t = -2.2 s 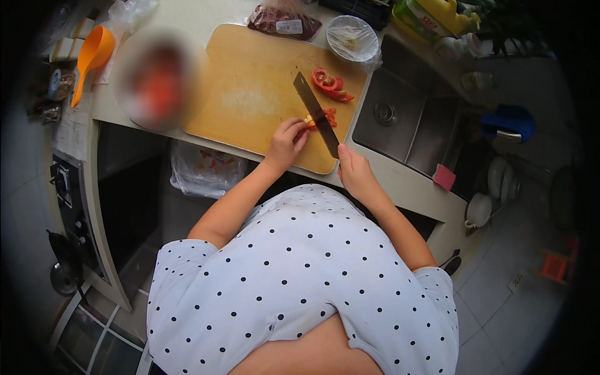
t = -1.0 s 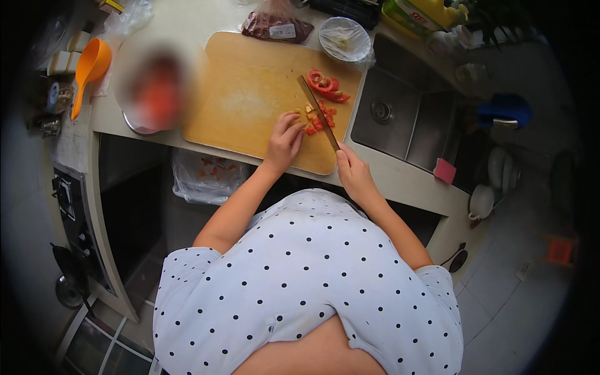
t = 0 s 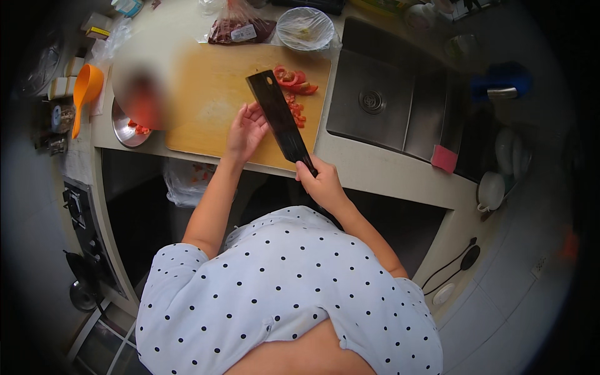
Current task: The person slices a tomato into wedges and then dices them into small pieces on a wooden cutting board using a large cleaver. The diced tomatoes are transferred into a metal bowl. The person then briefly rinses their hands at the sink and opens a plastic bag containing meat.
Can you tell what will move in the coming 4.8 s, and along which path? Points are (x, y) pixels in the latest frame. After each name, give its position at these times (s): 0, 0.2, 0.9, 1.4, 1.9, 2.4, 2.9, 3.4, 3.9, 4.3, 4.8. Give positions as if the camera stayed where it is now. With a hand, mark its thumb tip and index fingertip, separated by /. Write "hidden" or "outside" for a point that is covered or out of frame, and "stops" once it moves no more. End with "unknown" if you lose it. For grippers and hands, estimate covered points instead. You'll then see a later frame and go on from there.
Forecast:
large cleaver with black handle: (280, 120) (279, 101) (323, 142) (291, 135) (160, 118) (189, 107) (312, 127) (334, 123) (294, 120) (268, 96) (283, 123)
bunch of diced tomato: (296, 113) (296, 113) (296, 115) (283, 112) (124, 124) (154, 113) hidden hidden hidden hidden hidden
long curved tomato slice: (288, 82) (288, 82) (288, 82) (288, 82) (288, 82) (288, 82) (291, 80) (278, 89) (288, 118) stops
left hand: (242, 104)/(263, 100) (251, 103)/(279, 107) (288, 102)/(292, 97) (280, 106)/(285, 99) (141, 92)/(140, 87) (140, 95)/(140, 90) (287, 85)/(297, 66) (269, 96)/(273, 86) (285, 134)/(286, 123) (287, 130)/(288, 122) (282, 135)/(287, 129)
right hand: (299, 163)/(298, 171) (293, 145)/(292, 158) (321, 170)/(318, 184) (290, 163)/(289, 177) (176, 137)/(182, 151) (204, 123)/(211, 131) (329, 160)/(331, 161) (338, 162)/(338, 160) (324, 146)/(323, 144) (296, 118)/(299, 124) (312, 144)/(312, 146)

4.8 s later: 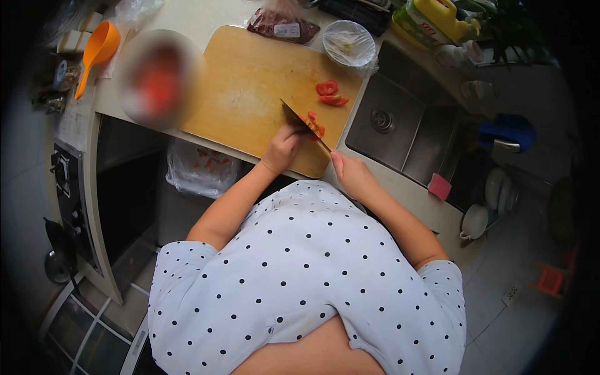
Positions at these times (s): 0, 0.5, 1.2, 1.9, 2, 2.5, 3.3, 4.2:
large cleaver with black handle: (307, 128) (313, 132) (275, 114) (355, 157) (356, 155) (328, 136) (293, 95) (306, 118)
left hand: (301, 139)/(308, 134) (299, 139)/(305, 136) (295, 140)/(300, 134) (311, 135)/(321, 124) (312, 134)/(321, 123) (305, 134)/(311, 119) (305, 135)/(306, 126) (297, 136)/(296, 126)
right hand: (333, 154)/(329, 155) (340, 156)/(340, 167) (305, 145)/(306, 137) (369, 197)/(362, 190) (367, 197)/(361, 188) (343, 181)/(345, 162) (313, 123)/(313, 130) (326, 146)/(323, 159)

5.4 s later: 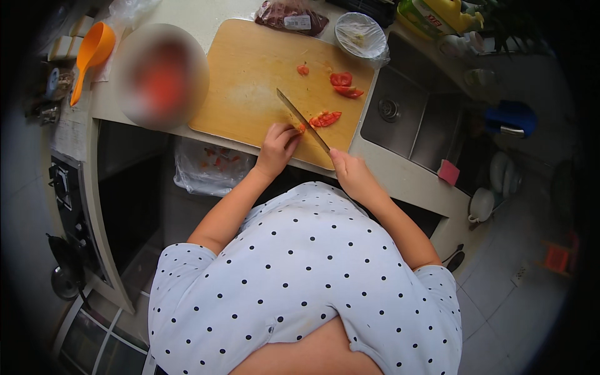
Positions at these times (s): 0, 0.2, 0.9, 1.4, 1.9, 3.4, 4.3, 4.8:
large cleaver with black handle: (306, 123) (302, 128) (343, 128) (348, 140) (314, 123) (390, 138) (376, 116) (348, 114)
long curved tomato slice: (321, 121) (324, 121) (320, 122) (322, 123) (305, 115) hidden hidden hidden
tomato wedge: (349, 92) (349, 92) (349, 92) (349, 92) (349, 92) (354, 95) (334, 109) (334, 114)
left hand: (298, 138)/(297, 132) (298, 137)/(298, 132) (314, 93)/(318, 80) (315, 110)/(317, 99) (309, 105)/(309, 96) (341, 90)/(346, 86) (322, 114)/(325, 105) (324, 114)/(330, 108)
right hand: (333, 151)/(333, 162) (324, 153)/(323, 159) (351, 165)/(355, 157) (345, 170)/(344, 179) (307, 155)/(307, 165) (385, 170)/(384, 185) (371, 158)/(368, 156) (365, 146)/(359, 157)

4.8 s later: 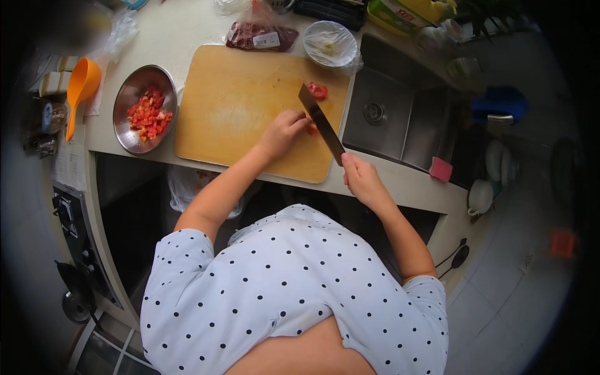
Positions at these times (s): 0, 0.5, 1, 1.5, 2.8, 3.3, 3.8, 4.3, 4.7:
large cleaver with black handle: (322, 126) (314, 122) (332, 147) (365, 129) (303, 107) (301, 101) (292, 113) (299, 113) (298, 107)
tomato wedge: (311, 128) (307, 128) (314, 124) (322, 129) (302, 119) (301, 120) (303, 119) (297, 123) (292, 127)
left hand: (302, 128)/(307, 122) (300, 131)/(305, 126) (302, 129)/(302, 125) (315, 131)/(322, 126) (300, 126)/(299, 120) (300, 126)/(297, 123) (299, 128)/(298, 123) (299, 127)/(298, 123) (293, 126)/(293, 120)
right hand: (343, 156)/(340, 167) (336, 147)/(334, 148) (358, 175)/(355, 169) (372, 172)/(369, 167) (331, 129)/(332, 142) (326, 121)/(325, 128) (319, 135)/(320, 140) (326, 136)/(325, 141) (321, 131)/(321, 138)

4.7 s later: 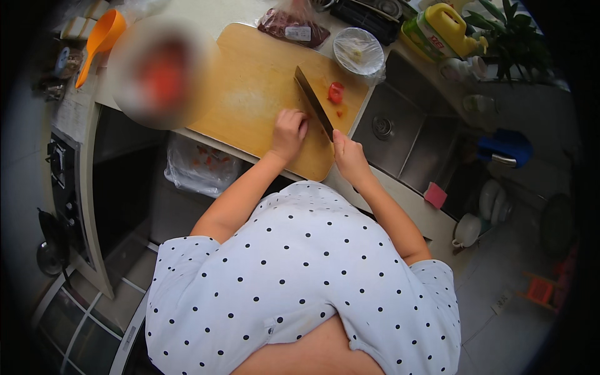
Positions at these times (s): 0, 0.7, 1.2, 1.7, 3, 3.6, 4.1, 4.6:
large cleaver with black handle: (315, 105) (323, 112) (295, 105) (312, 125) (302, 120) (331, 110) (297, 106) (326, 119)
tomato wedge: (305, 123) (300, 123) (322, 120) (314, 122) (308, 125) (310, 129) (321, 124) (332, 125)
left hand: (305, 122)/(306, 116) (304, 122)/(303, 120) (299, 125)/(301, 120) (302, 131)/(302, 127) (301, 134)/(302, 131) (307, 133)/(305, 124) (308, 131)/(310, 125) (302, 131)/(303, 126)
right hand: (332, 132)/(330, 140) (340, 136)/(336, 152) (317, 133)/(318, 144) (337, 150)/(337, 163) (328, 145)/(329, 155) (348, 140)/(343, 160) (321, 140)/(321, 140) (343, 153)/(349, 143)

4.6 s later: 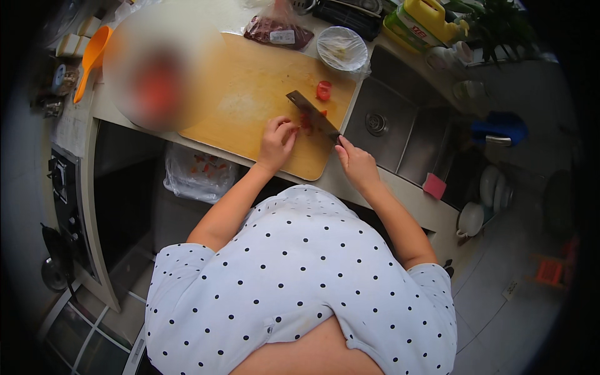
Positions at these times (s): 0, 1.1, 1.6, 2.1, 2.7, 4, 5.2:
large cleaver with black handle: (315, 117) (312, 122) (310, 115) (276, 101) (310, 140) (316, 136) (304, 138)
round tomato end piece: (323, 91) (266, 111) (300, 126) (298, 121) (304, 127) (300, 130) (294, 133)
left hand: (293, 131)/(293, 126) (263, 117)/(264, 109) (294, 137)/(299, 131) (293, 136)/(298, 133) (293, 137)/(298, 131) (296, 137)/(294, 126) (294, 140)/(292, 131)
right hand: (335, 149)/(340, 139) (327, 161)/(326, 157) (330, 149)/(329, 146) (304, 128)/(304, 130) (335, 167)/(333, 172) (335, 167)/(335, 162) (328, 164)/(325, 166)

